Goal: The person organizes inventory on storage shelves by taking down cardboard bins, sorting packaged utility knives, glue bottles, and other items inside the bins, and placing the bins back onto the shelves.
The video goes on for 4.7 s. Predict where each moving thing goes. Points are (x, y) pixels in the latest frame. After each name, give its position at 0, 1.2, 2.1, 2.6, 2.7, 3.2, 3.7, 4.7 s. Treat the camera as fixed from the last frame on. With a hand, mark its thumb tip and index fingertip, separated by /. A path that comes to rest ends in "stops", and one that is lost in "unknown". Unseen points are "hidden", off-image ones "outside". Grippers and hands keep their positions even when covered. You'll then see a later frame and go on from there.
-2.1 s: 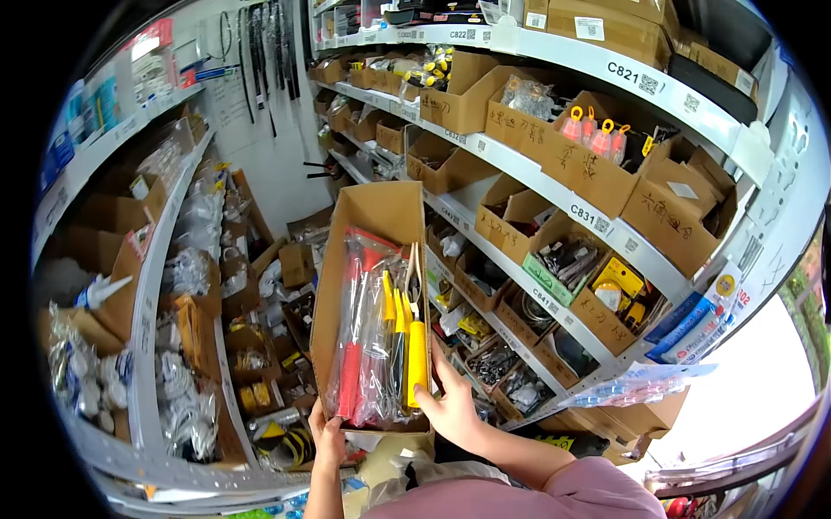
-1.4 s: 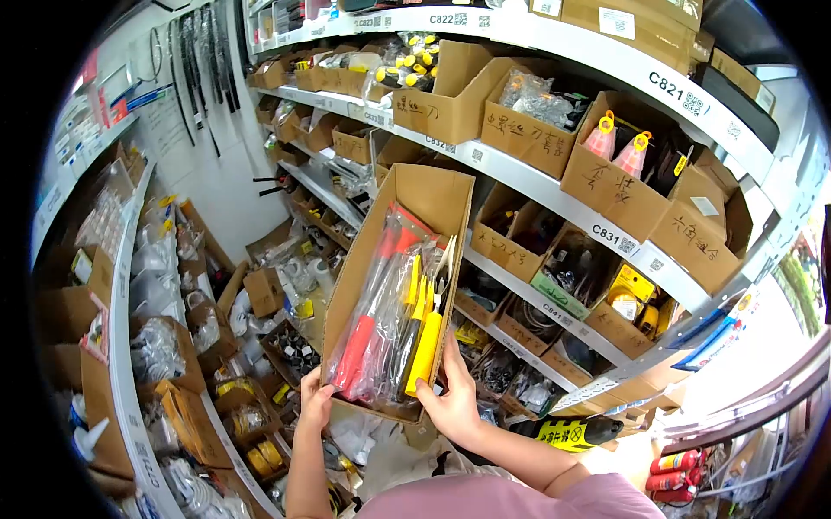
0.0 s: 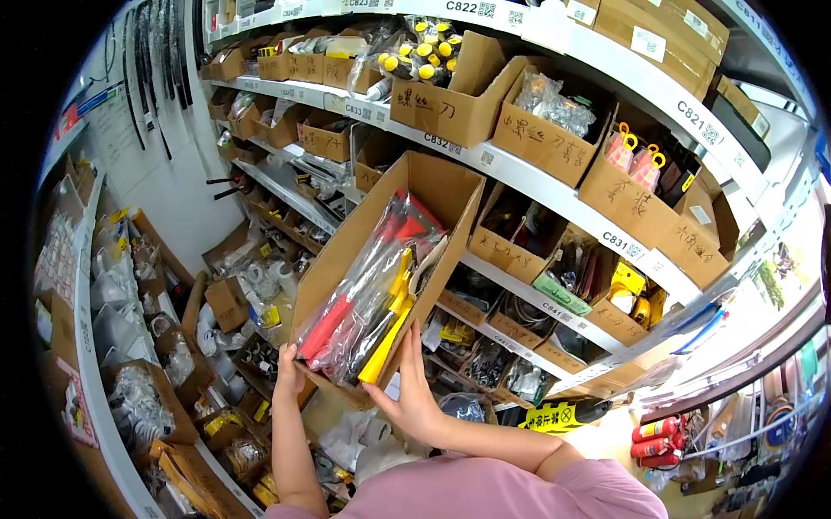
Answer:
cardboard bin of red and yellow handled tools: (383, 275) (418, 229) (441, 202) (447, 198) (448, 196) (451, 192) (445, 198) (445, 198)
left hand: (292, 344)/(302, 332) (345, 241)/(363, 246) (467, 245)/(413, 217) (475, 229)/(425, 204) (473, 231)/(430, 201) (477, 237)/(469, 220) (471, 245)/(466, 226) (395, 346)/(394, 344)
right hand: (366, 386)/(413, 327) (433, 264)/(465, 235) (464, 323)/(463, 305) (480, 331)/(480, 317) (484, 329)/(485, 314) (525, 265)/(534, 251) (526, 275)/(529, 259) (492, 354)/(487, 346)

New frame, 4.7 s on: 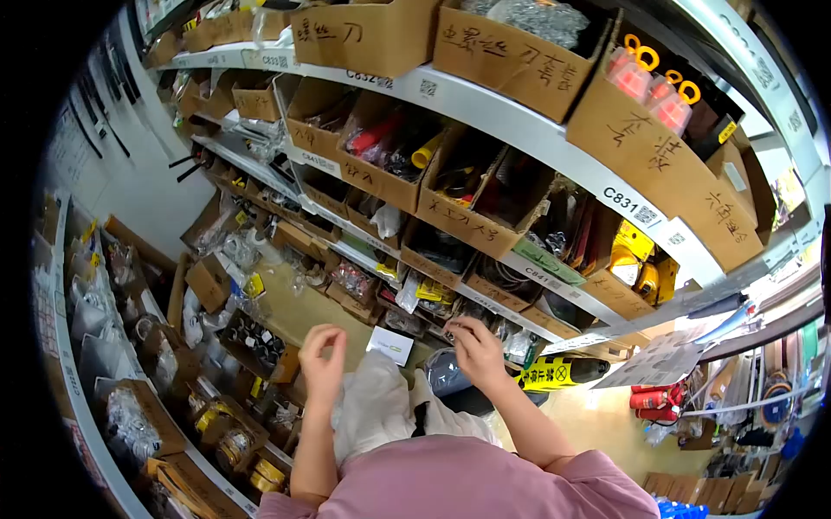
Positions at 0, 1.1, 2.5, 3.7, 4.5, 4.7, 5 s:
cardboard bin with a center divider: (483, 192) (488, 200) (462, 244) (454, 240) stops
left hand: (342, 336)/(342, 333) (294, 209)/(294, 206) (357, 255)/(368, 218) (361, 270)/(383, 225) (362, 268)/(387, 205) (363, 269)/(389, 211) (367, 270)/(390, 216)
right hand: (460, 337)/(452, 329) (428, 229)/(424, 209) (420, 362)/(421, 344) (414, 368)/(416, 347) (422, 259)/(430, 255) (411, 295)/(420, 263) (444, 315)/(467, 278)

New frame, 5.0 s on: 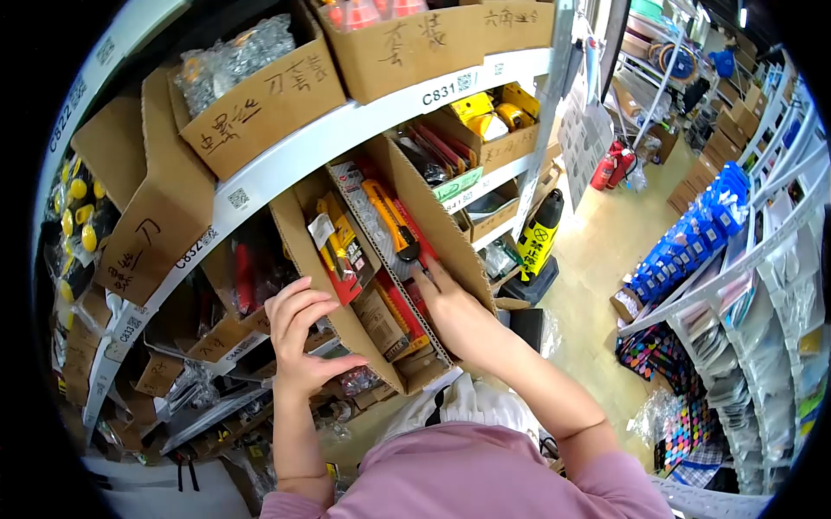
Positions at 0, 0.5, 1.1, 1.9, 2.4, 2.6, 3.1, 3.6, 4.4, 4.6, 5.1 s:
orange utility knife on a red and gray card: (386, 221) (381, 208) (436, 253) (431, 249) (416, 263) (418, 266) (417, 266) (421, 259) (378, 285) (369, 278) (361, 271)
left hand: (371, 356)/(333, 307) (377, 359)/(332, 306) (375, 358)/(332, 306) (372, 356)/(330, 303) (370, 357)/(330, 305) (373, 362)/(329, 305) (369, 356)/(329, 303) (366, 354)/(329, 304) (360, 348)/(312, 292) (359, 349)/(314, 295) (363, 347)/(329, 301)
right hand: (446, 308)/(423, 269) (420, 270)/(400, 232) (477, 331)/(472, 295) (498, 315)/(500, 299) (462, 337)/(446, 310) (458, 344)/(441, 318) (457, 344)/(440, 318) (467, 321)/(462, 306) (456, 386)/(427, 368) (441, 381)/(410, 362) (419, 367)/(395, 353)

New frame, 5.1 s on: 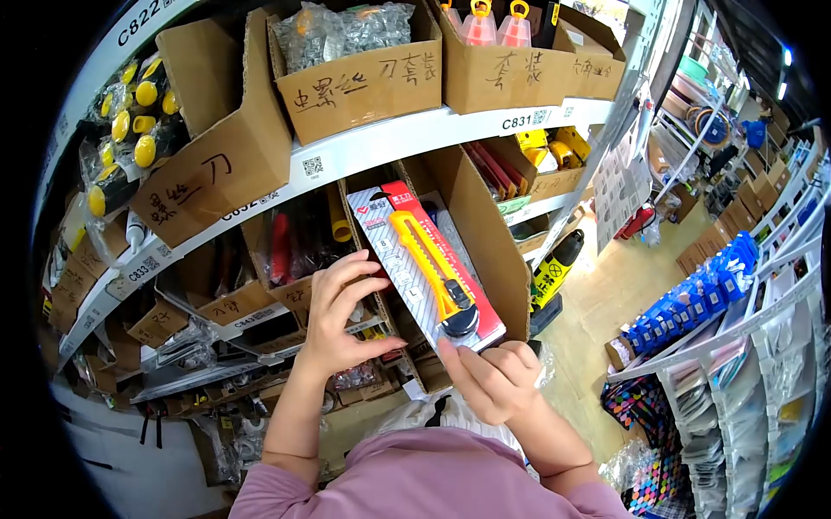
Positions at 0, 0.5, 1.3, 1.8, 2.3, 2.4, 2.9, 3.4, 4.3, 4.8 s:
cardboard bin with a center divider: (436, 266) (438, 267) (436, 265) (438, 265) (463, 305) (481, 317) (640, 379) (718, 309) (656, 163) (611, 130)
orange utility knife on a red and gray card: (426, 266) (416, 265) (390, 219) (580, 130) stops
left hand: (403, 340)/(386, 288) (394, 323)/(357, 273) (382, 299)/(374, 270) (385, 306)/(371, 271) (374, 352)/(391, 322) (369, 336)/(393, 315) (568, 403)/(558, 346) (694, 312)/(681, 282) (657, 192)/(640, 165) (626, 160)/(609, 139)
right hand: (463, 365)/(451, 348) (454, 344)/(437, 325) (419, 279)/(406, 263) (517, 253)/(543, 214) (562, 320)/(563, 315) (595, 343)/(593, 334) (697, 461)/(700, 451) (751, 359)/(749, 354) (684, 192)/(681, 189) (640, 139)/(634, 135)

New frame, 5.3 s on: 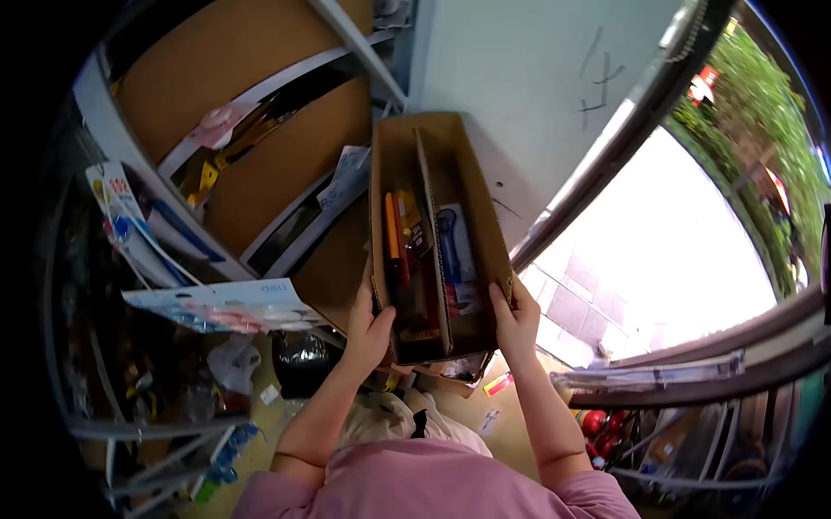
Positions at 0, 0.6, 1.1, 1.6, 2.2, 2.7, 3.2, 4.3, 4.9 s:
orange utility knife on a red and gray card: (395, 236) (387, 222) (428, 227) (296, 208) (294, 225) (374, 208) (399, 252) (398, 242) (428, 249)
yellow cutter pack with a white sticker: (413, 223) (413, 223) (405, 226) (398, 228) (424, 195) (457, 209) hidden (471, 269) (485, 266)
yellow, black and red cutter pack: hidden hidden hidden hidden (422, 208) (493, 226) (446, 271) (557, 277) (608, 302)
left hand: (387, 309)/(376, 259) (386, 333)/(366, 285) (402, 313)/(389, 261) (247, 294)/(253, 242) (251, 308)/(258, 258) (348, 278)/(349, 225) (411, 333)/(404, 262) (436, 336)/(386, 267) (445, 328)/(414, 279)
right hand: (494, 286)/(496, 267) (397, 262)/(395, 251) (455, 318)/(484, 277) (430, 259)/(414, 235) (466, 181)/(457, 168) (555, 113)/(534, 112) (454, 172)/(450, 165) (502, 344)/(504, 322) (487, 344)/(516, 323)

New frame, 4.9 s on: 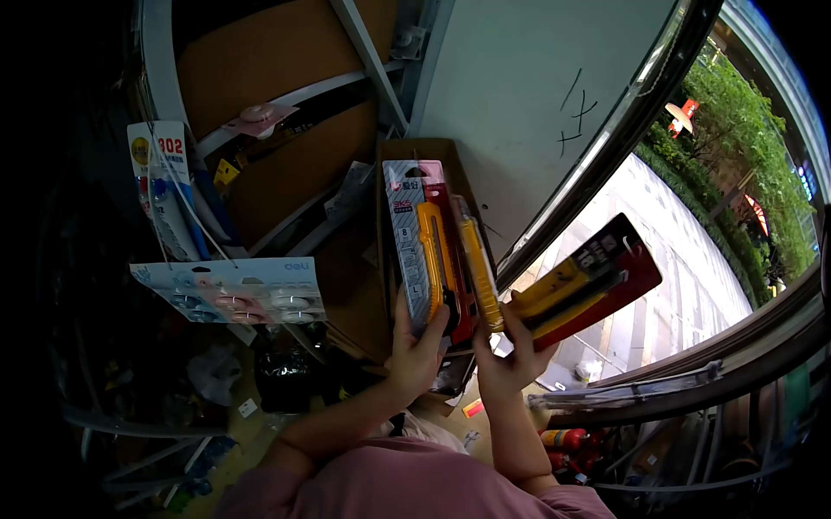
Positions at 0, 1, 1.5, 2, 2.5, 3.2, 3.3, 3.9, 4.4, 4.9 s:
orange utility knife on a red and gray card: (428, 249) (401, 253) (410, 253) (413, 237) (375, 219) (394, 168) (403, 177) (449, 226) (503, 212) (494, 234)
yellow cutter pack with a white sticker: (478, 263) (450, 276) (457, 287) (519, 292) (535, 262) (416, 195) (406, 196) (431, 232) (416, 240) (403, 230)
yellow, black and red cutter pack: (582, 285) (510, 286) (476, 291) (537, 306) (555, 282) (445, 203) (434, 201) (402, 239) (383, 249) (377, 242)
left hand: (445, 312)/(417, 272) (441, 321)/(412, 281) (437, 328)/(415, 287) (390, 276)/(373, 233) (362, 259)/(322, 193) (448, 227)/(423, 195) (440, 219)/(414, 195) (389, 242)/(401, 227) (370, 235)/(398, 232) (368, 245)/(379, 231)
right hand: (481, 327)/(507, 303) (512, 336)/(519, 297) (473, 342)/(495, 295) (536, 334)/(542, 297) (551, 313)/(570, 265) (436, 257)/(455, 179) (427, 255)/(442, 183) (461, 261)/(453, 256) (526, 247)/(521, 241) (522, 272)/(518, 258)

